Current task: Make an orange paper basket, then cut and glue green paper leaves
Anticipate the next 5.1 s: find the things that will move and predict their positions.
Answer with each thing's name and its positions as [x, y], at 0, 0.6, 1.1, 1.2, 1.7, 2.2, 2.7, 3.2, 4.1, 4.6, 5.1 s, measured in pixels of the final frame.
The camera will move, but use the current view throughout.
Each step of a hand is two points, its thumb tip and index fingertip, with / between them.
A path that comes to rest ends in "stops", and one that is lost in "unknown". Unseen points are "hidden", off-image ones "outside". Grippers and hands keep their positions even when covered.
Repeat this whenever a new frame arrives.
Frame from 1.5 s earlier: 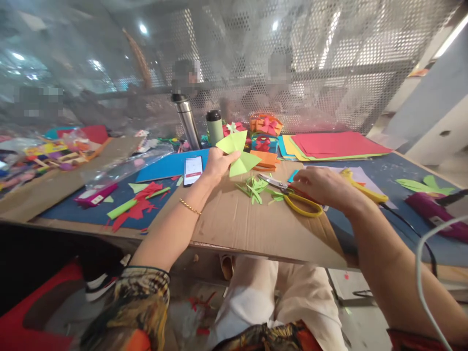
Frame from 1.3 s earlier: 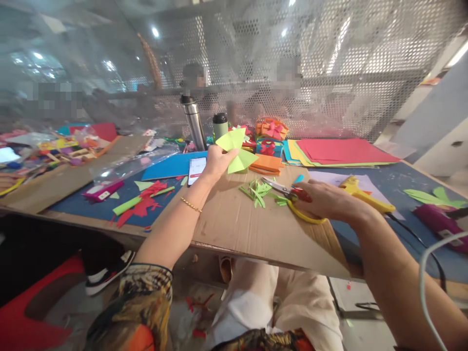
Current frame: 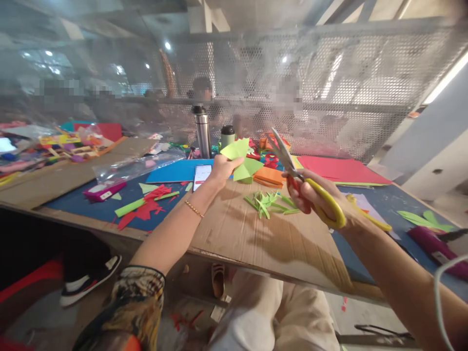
light green folded paper cutout: [243, 159] [242, 157] [247, 161] [248, 161] [249, 163] stops
yellow-handled scissors: [301, 178] [294, 199] [294, 203] stops
left hand: [250, 160]/[244, 154] [248, 158]/[244, 151] [252, 162]/[250, 155] [252, 162]/[251, 156] [253, 166]/[253, 157] stops
right hand: [298, 184]/[285, 182] [279, 206]/[279, 207] [275, 206]/[280, 210] [275, 206]/[280, 209] [274, 206]/[286, 211] [275, 207]/[280, 208] [274, 206]/[284, 211] [275, 207]/[283, 212] stops

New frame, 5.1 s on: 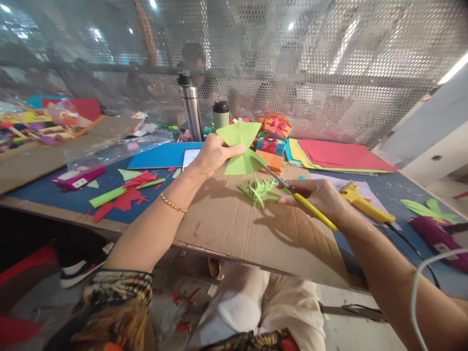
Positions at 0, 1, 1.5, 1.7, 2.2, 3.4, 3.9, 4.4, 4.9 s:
light green folded paper cutout: [244, 148] [247, 151] [247, 152] [249, 153] [250, 154] [251, 155] [249, 156] [227, 119] [234, 108]
yellow-handled scissors: [295, 193] [295, 194] [294, 194] [294, 194] [294, 194] [295, 196] [293, 195] [279, 187] [273, 184]
left hand: [249, 150]/[248, 141] [252, 149]/[250, 146] [249, 150]/[241, 155] [250, 152]/[241, 157] [251, 151]/[239, 158] [255, 153]/[238, 160] [251, 158]/[246, 154] [231, 112]/[221, 133] [236, 99]/[230, 128]
right hand: [273, 198]/[280, 202] [274, 200]/[280, 199] [274, 202]/[278, 200] [274, 202]/[274, 196] [274, 202]/[278, 200] [273, 201]/[283, 204] [273, 202]/[280, 204] [262, 187]/[261, 192] [254, 178]/[264, 199]

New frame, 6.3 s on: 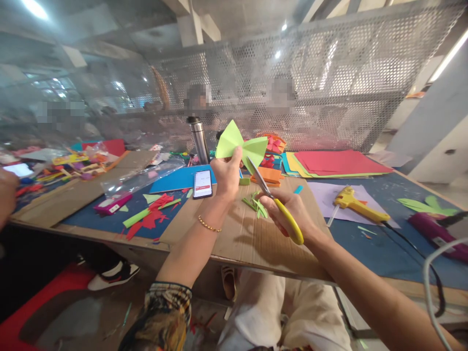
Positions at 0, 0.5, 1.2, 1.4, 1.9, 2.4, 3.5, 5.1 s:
light green folded paper cutout: [241, 146] [245, 148] [249, 149] [249, 149] [249, 150] [249, 151] [236, 149] [246, 161]
yellow-handled scissors: [272, 198] [274, 196] [274, 196] [275, 196] [275, 197] [277, 198] [297, 204] [284, 200]
left hand: [245, 142]/[240, 156] [247, 144]/[244, 159] [254, 144]/[246, 159] [254, 144]/[246, 159] [252, 148]/[244, 158] [253, 149]/[244, 157] [239, 148]/[234, 153] [248, 160]/[241, 160]
right hand: [252, 195]/[260, 207] [253, 194]/[258, 206] [254, 194]/[258, 204] [254, 193]/[259, 203] [255, 197]/[260, 203] [256, 195]/[259, 206] [275, 208]/[280, 210] [263, 203]/[272, 207]

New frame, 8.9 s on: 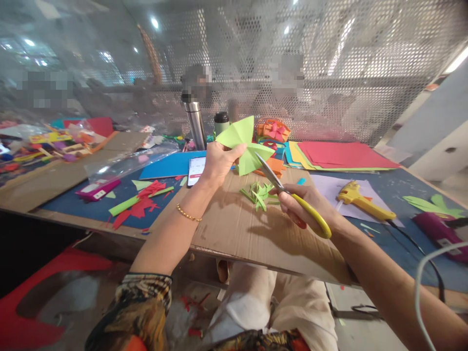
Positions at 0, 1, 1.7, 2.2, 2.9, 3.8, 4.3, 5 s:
yellow-handled scissors: [287, 192] [285, 195] [286, 194] [286, 194] [287, 195] [289, 195] [289, 196] [305, 180]
right hand: [267, 196]/[271, 204] [267, 194]/[274, 206] [266, 193]/[268, 201] [266, 193]/[271, 203] [266, 195]/[268, 201] [267, 196]/[267, 197] [265, 197]/[268, 198] [283, 177]/[288, 186]

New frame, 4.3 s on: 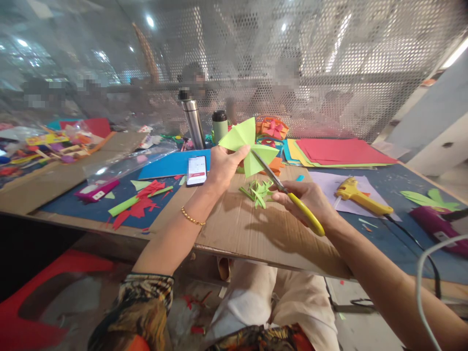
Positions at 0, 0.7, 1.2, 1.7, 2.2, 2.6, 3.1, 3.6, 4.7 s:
light green folded paper cutout: [249, 146] [245, 148] [270, 177] [266, 180] [272, 209] [272, 201] [269, 206] [273, 188] [299, 154]
yellow-handled scissors: [287, 193] [304, 177] [302, 178] [302, 179] [300, 190] [303, 184] [301, 188] [318, 175] [346, 167]
left hand: [254, 145]/[246, 142] [252, 149]/[243, 146] [276, 180]/[268, 173] unknown
right hand: [264, 194]/[267, 195] [281, 174]/[287, 183] [278, 181]/[282, 176] [281, 187]/[283, 176] [270, 201]/[272, 185] [272, 196]/[276, 178] [269, 199]/[279, 190] [284, 184]/[290, 167] [311, 160]/[323, 152]

